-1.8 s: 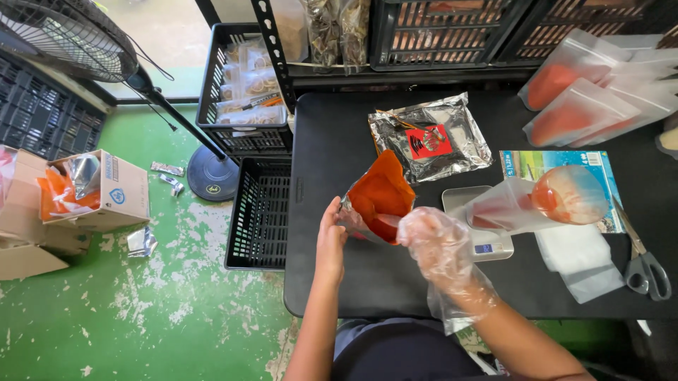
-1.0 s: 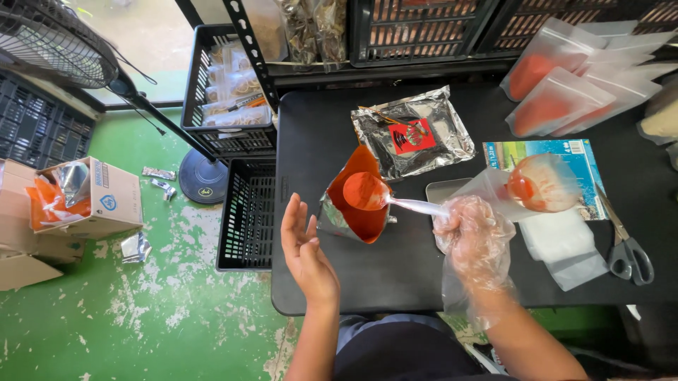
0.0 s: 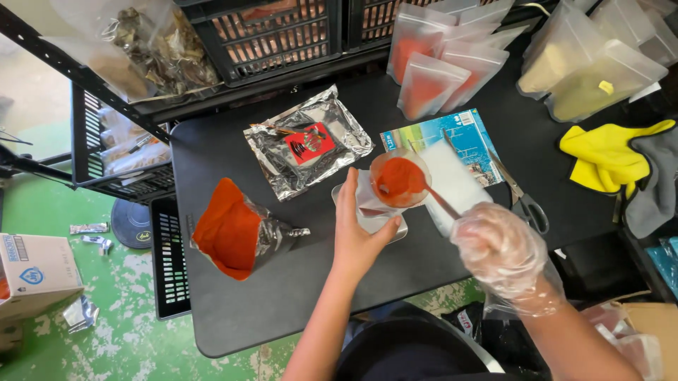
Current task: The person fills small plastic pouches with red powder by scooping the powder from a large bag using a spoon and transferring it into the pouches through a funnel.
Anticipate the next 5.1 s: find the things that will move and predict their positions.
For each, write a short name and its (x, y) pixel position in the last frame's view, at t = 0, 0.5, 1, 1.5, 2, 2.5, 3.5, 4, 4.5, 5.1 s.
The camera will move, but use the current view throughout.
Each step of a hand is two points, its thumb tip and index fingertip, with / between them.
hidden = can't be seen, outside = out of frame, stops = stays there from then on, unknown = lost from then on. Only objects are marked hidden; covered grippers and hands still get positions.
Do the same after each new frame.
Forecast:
white plastic spoon: (426, 187) (427, 192) (429, 203) (442, 177) (314, 200) (242, 240) (229, 251) (249, 233) (237, 244) (235, 248)
left hand: (395, 221)/(351, 171) (412, 214)/(369, 164) (414, 216)/(374, 166) (408, 226)/(352, 168) (218, 281)/(162, 248) (186, 270)/(182, 252) (186, 264)/(196, 244) stops
right hand: (464, 230)/(477, 215) (460, 228)/(458, 227) (456, 209)/(459, 202) (525, 208)/(515, 192) (393, 223)/(406, 231) (248, 255)/(258, 253) (259, 230)/(262, 248) (276, 245)/(283, 257) (280, 209)/(277, 241) (275, 213)/(277, 241)

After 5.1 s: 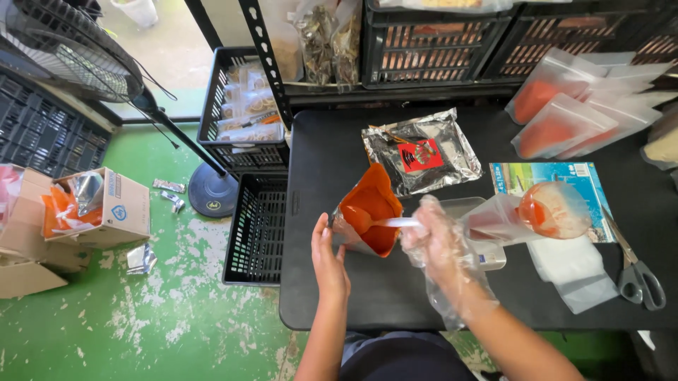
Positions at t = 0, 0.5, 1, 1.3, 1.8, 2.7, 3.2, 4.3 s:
white plastic spoon: (379, 222) (397, 219) (487, 202) (607, 206) (595, 226) (585, 225) (605, 209) (380, 215)
left hand: (326, 228)/(324, 213) (321, 234)/(314, 212) (376, 244)/(362, 211) (456, 236)/(446, 205) (534, 247)/(506, 201) (546, 243)/(520, 184) (552, 254)/(500, 187) (317, 227)/(314, 210)
right hand: (427, 200)/(423, 225) (461, 202)/(457, 234) (618, 211)/(582, 242) outside (643, 294)/(629, 267) (628, 275)/(626, 263) (645, 321)/(646, 317) (390, 225)/(386, 230)

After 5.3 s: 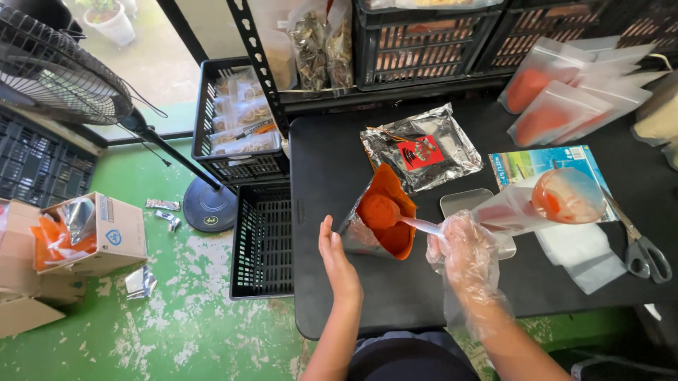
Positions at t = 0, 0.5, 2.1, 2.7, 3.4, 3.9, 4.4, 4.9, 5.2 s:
white plastic spoon: (400, 219) (404, 222) (621, 214) (621, 209) (543, 207) (572, 215) (642, 203) (622, 205) (569, 209)
left hand: (333, 234)/(327, 217) (328, 236)/(324, 218) (525, 256)/(518, 230) (531, 264)/(506, 237) (549, 223)/(499, 181) (547, 226)/(523, 188) (548, 229)/(486, 183) (537, 256)/(483, 220) (464, 285)/(415, 243)
right hand: (432, 231)/(438, 237) (458, 209)/(451, 241) (677, 276)/outside (669, 262)/(671, 251) (586, 264)/(582, 241) (599, 245)/(602, 220) outside (677, 261)/outside (641, 277)/(651, 257)

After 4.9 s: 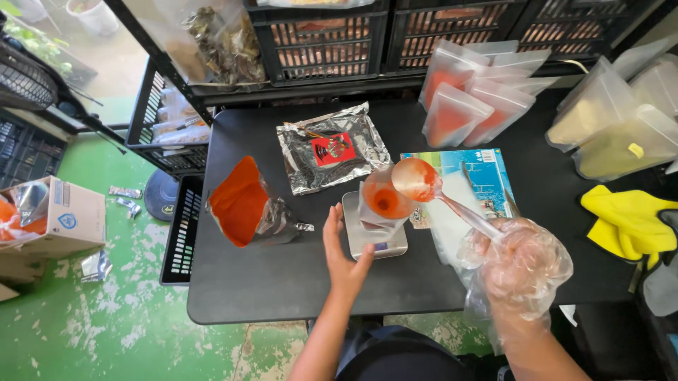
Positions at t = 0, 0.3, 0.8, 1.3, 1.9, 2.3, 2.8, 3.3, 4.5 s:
white plastic spoon: (443, 198) (389, 199) (237, 211) (234, 221) (240, 209) (262, 202) (393, 196) (417, 209) (410, 206)
left hand: (376, 245)/(329, 208) (250, 264)/(225, 224) (230, 245)/(199, 215) (245, 241)/(232, 214) (224, 235)/(210, 199) (189, 221)/(185, 234) (238, 255)/(233, 191) (327, 243)/(319, 200) (397, 220)/(369, 172)
right hand: (484, 254)/(524, 250) (437, 266)/(448, 248) (255, 229)/(269, 240) (238, 218)/(243, 237) (282, 199)/(280, 226) (325, 205)/(316, 230) (435, 233)/(455, 255) (436, 256)/(437, 251) (451, 244)/(457, 236)

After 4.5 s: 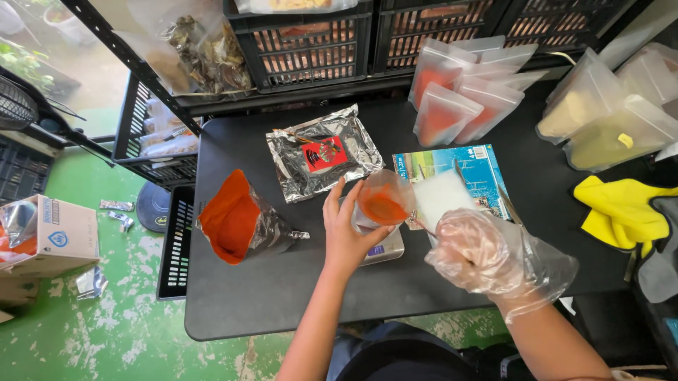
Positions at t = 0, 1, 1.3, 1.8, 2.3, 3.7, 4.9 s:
white plastic spoon: (405, 216) (264, 220) (233, 239) (234, 238) (228, 240) (417, 208) (432, 200)
left hand: (392, 229)/(362, 181) (176, 270)/(154, 255) (203, 258)/(195, 243) (196, 249)/(185, 234) (161, 261)/(150, 239) (282, 242)/(299, 213) (388, 243)/(344, 202)
right hand: (448, 253)/(454, 245) (315, 239)/(310, 223) (236, 245)/(250, 262) (271, 214)/(277, 241) (274, 235)/(277, 260) (456, 246)/(487, 261) (462, 249)/(468, 257)

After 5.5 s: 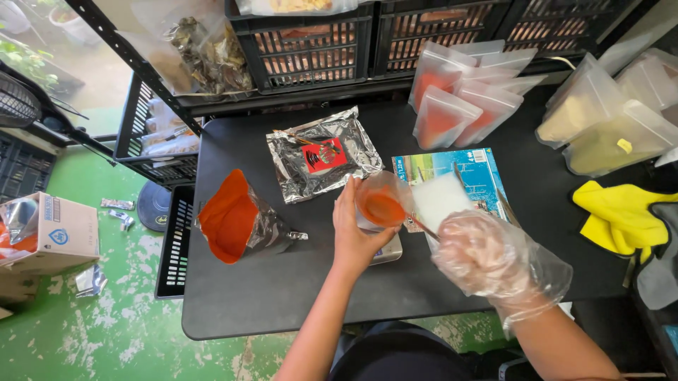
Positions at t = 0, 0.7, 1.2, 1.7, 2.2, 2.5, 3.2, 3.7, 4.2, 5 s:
white plastic spoon: (408, 217) (272, 216) (237, 243) (229, 230) (249, 229) (261, 224) (426, 207) (422, 207) (412, 210) (314, 202)
left hand: (399, 229)/(351, 175) (147, 284)/(127, 259) (190, 248)/(204, 236) (182, 247)/(202, 232) (167, 253)/(180, 233) (144, 263)/(146, 236) (283, 234)/(282, 205) (336, 238)/(324, 208) (401, 230)/(363, 172) (197, 241)/(176, 212)
right hand: (502, 226)/(515, 208) (319, 236)/(318, 222) (241, 249)/(249, 256) (274, 205)/(279, 234) (311, 213)/(306, 245) (326, 213)/(332, 246) (461, 241)/(482, 259) (447, 262)/(458, 245) (446, 252)/(452, 231) (398, 261)/(382, 267)

